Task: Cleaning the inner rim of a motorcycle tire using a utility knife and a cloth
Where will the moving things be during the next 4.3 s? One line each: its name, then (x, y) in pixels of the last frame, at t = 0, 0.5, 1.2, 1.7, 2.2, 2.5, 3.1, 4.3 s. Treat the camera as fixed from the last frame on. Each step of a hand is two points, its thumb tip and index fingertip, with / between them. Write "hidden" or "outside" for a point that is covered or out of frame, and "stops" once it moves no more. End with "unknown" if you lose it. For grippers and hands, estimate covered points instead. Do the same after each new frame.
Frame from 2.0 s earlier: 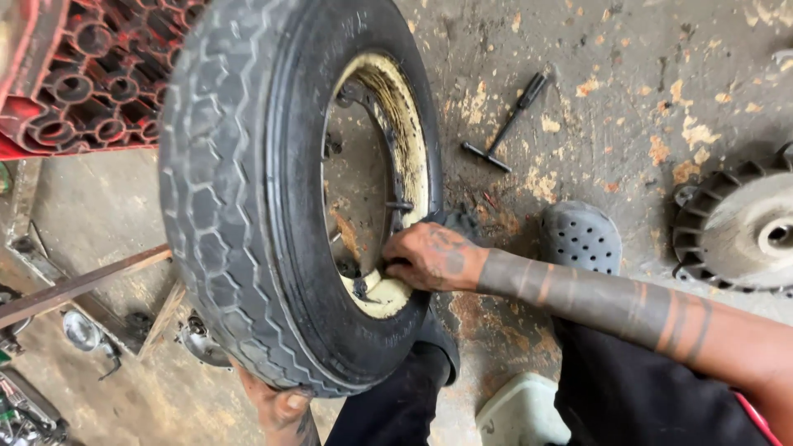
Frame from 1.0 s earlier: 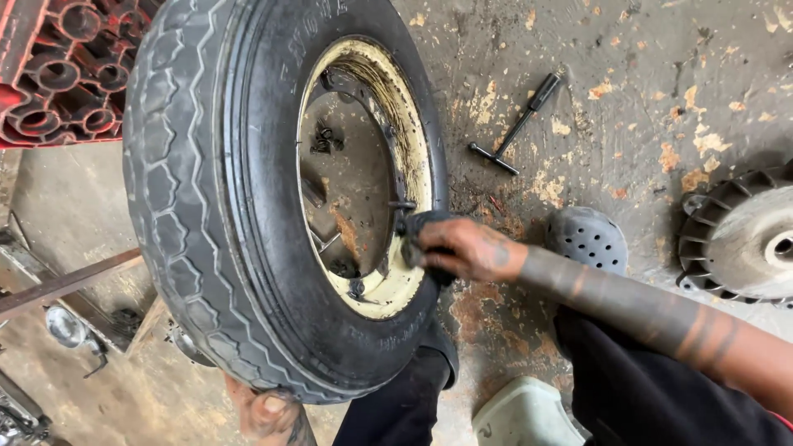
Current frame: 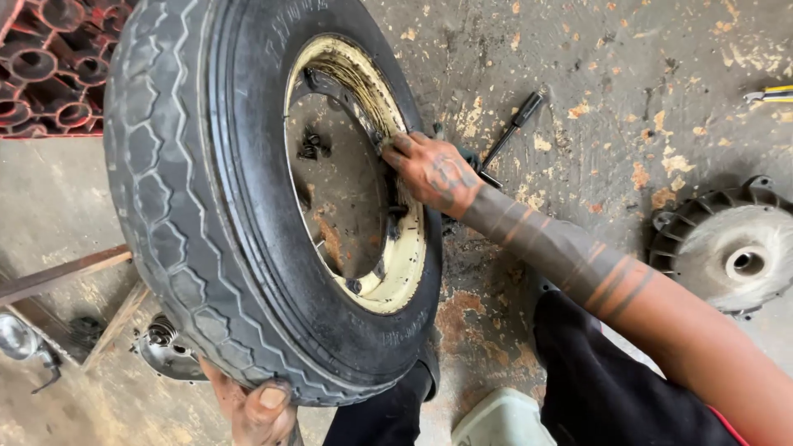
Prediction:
black tire with cream rim: (270, 186) (289, 191) (306, 199) (311, 203) (307, 189) (310, 190) (316, 184) (287, 193)
dark dirty cloth: (449, 186) (441, 183) (420, 206) (407, 208) (418, 167) (435, 199) (442, 204) (416, 160)
left hand: (272, 394)/(209, 327) (309, 381)/(223, 322) (332, 374)/(235, 273) (350, 377)/(243, 268) (335, 359)/(234, 261) (339, 355)/(235, 254) (334, 344)/(241, 252) (295, 363)/(221, 265)
right hand: (403, 166)/(386, 149) (406, 157)/(392, 151) (425, 208)/(414, 205) (412, 198)/(405, 206) (414, 194)/(399, 187) (402, 159)/(389, 155) (403, 148)/(391, 139) (409, 174)/(402, 166)

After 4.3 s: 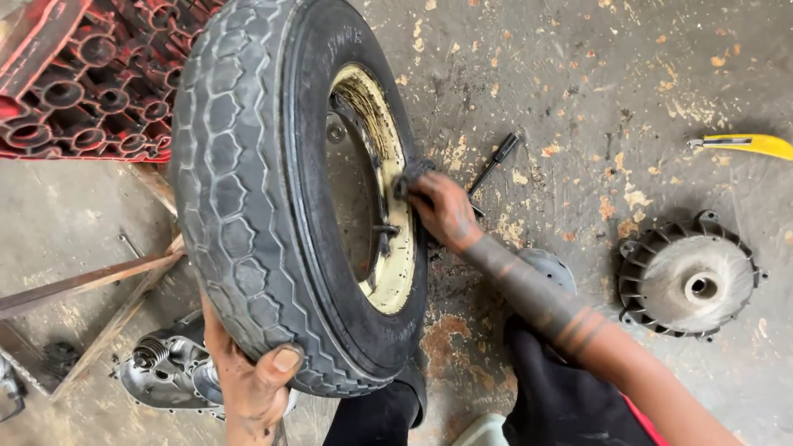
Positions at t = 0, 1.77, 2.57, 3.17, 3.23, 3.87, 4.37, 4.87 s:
black tire with cream rim: (300, 192) (255, 193) (298, 179) (297, 172) (291, 168) (330, 211) (291, 169) (263, 225)
dark dirty cloth: (415, 183) (429, 192) (421, 226) (424, 225) (419, 219) (463, 243) (426, 253) (412, 270)
left hand: (293, 350)/(229, 256) (172, 359)/(174, 349) (279, 358)/(207, 282) (256, 351)/(192, 276) (237, 341)/(178, 275) (247, 283)/(221, 220) (282, 354)/(228, 270) (237, 396)/(176, 327)
right hand: (408, 196)/(401, 188) (414, 220)/(405, 216) (424, 222)/(411, 205) (424, 213)/(410, 214) (421, 216)/(410, 219) (428, 300)/(421, 292) (424, 261)/(421, 260) (419, 286)/(399, 270)

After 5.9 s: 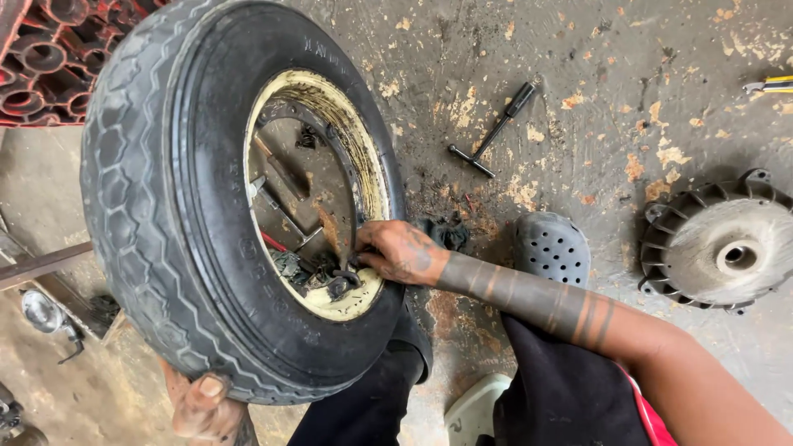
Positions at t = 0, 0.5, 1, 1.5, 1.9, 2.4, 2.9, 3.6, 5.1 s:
black tire with cream rim: (243, 198) (235, 199) (226, 209) (230, 207) (239, 202) (247, 214) (212, 251) (249, 252) (234, 241)
dark dirty cloth: (436, 235) (434, 226) (430, 229) (430, 232) (434, 223) (426, 238) (395, 196) (421, 210) (415, 189)
left hand: (215, 385)/(171, 310) (206, 388)/(170, 314) (204, 401)/(173, 325) (205, 391)/(170, 314) (219, 388)/(169, 312) (251, 403)/(188, 332) (228, 428)/(164, 358) (263, 404)/(198, 326) (245, 408)/(188, 330)
right hand: (365, 257)/(361, 254) (368, 268)/(355, 264) (365, 275)/(355, 271) (365, 272)/(354, 265) (370, 236)/(362, 229) (359, 209)/(357, 184) (359, 229)/(358, 230) (374, 218)/(364, 211) (376, 224)/(372, 210)

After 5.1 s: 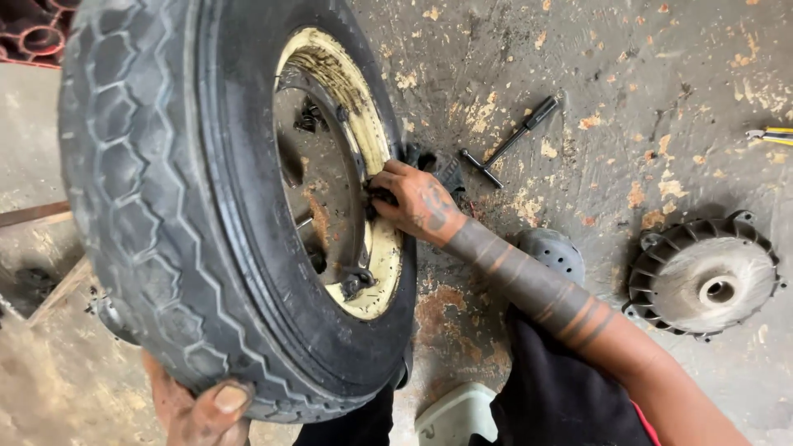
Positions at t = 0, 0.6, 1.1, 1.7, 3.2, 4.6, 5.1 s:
black tire with cream rim: (238, 192) (239, 200) (246, 208) (230, 208) (262, 180) (276, 179) (252, 181)
dark dirty cloth: (428, 171) (423, 145) (421, 154) (426, 148) (428, 164) (435, 140) (423, 162)
left hand: (238, 391)/(164, 293) (246, 400)/(172, 318) (258, 412)/(181, 338) (244, 391)/(167, 306) (275, 357)/(182, 273) (305, 376)/(201, 279) (275, 377)/(178, 285)
right hand: (381, 204)/(378, 189) (364, 144)/(359, 128) (361, 135)/(360, 115) (380, 168)/(363, 152) (380, 193)/(375, 189) (381, 136)/(374, 121) (377, 192)/(372, 195)

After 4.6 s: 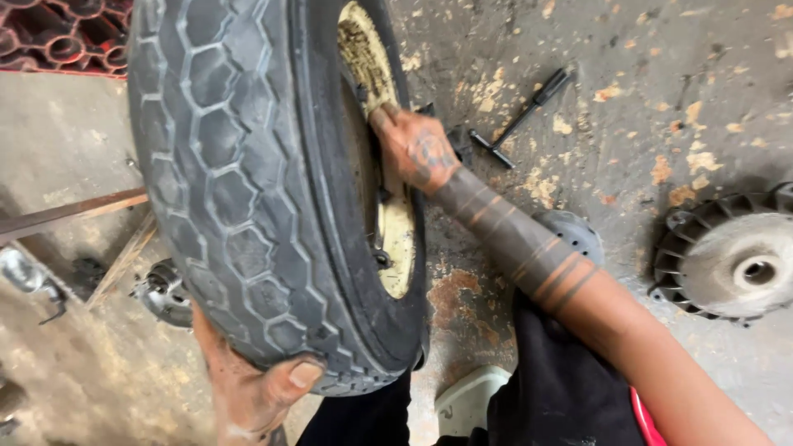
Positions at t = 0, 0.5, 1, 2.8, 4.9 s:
black tire with cream rim: (279, 180) (257, 182) (264, 181) (224, 163) hidden
dark dirty cloth: (440, 134) (428, 156) (442, 141) (426, 172) (425, 172)
left hand: (309, 368)/(212, 276) (282, 369)/(192, 282) (285, 367)/(198, 281) outside/(152, 377) unknown
right hand: (385, 132)/(378, 118) (384, 189)/(379, 191) (384, 149)/(377, 135) (367, 202)/(366, 194) (373, 206)/(373, 196)

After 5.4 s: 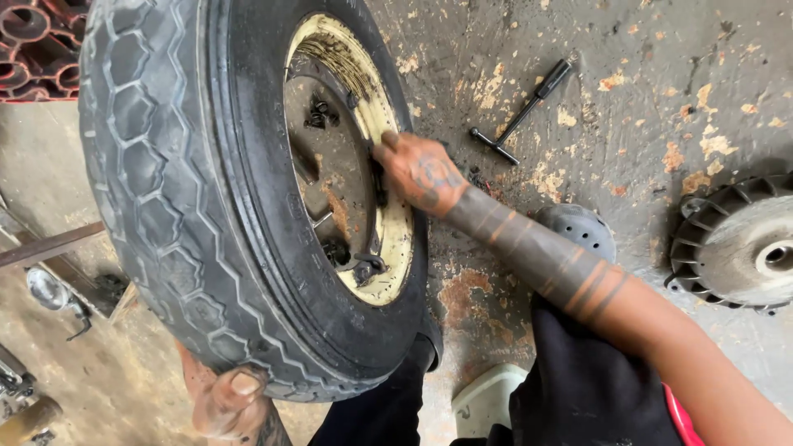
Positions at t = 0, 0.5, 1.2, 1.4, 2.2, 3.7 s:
black tire with cream rim: hidden hidden (301, 210) (291, 188) (292, 201) (266, 219)
dark dirty cloth: (415, 173) (455, 139) (468, 195) (483, 196) (423, 236) (435, 189)
right hand: (388, 159)/(382, 152) (404, 177)/(398, 173) (419, 256)/(419, 240) (421, 249)/(417, 233) (421, 237)/(413, 228) (368, 134)/(369, 130)

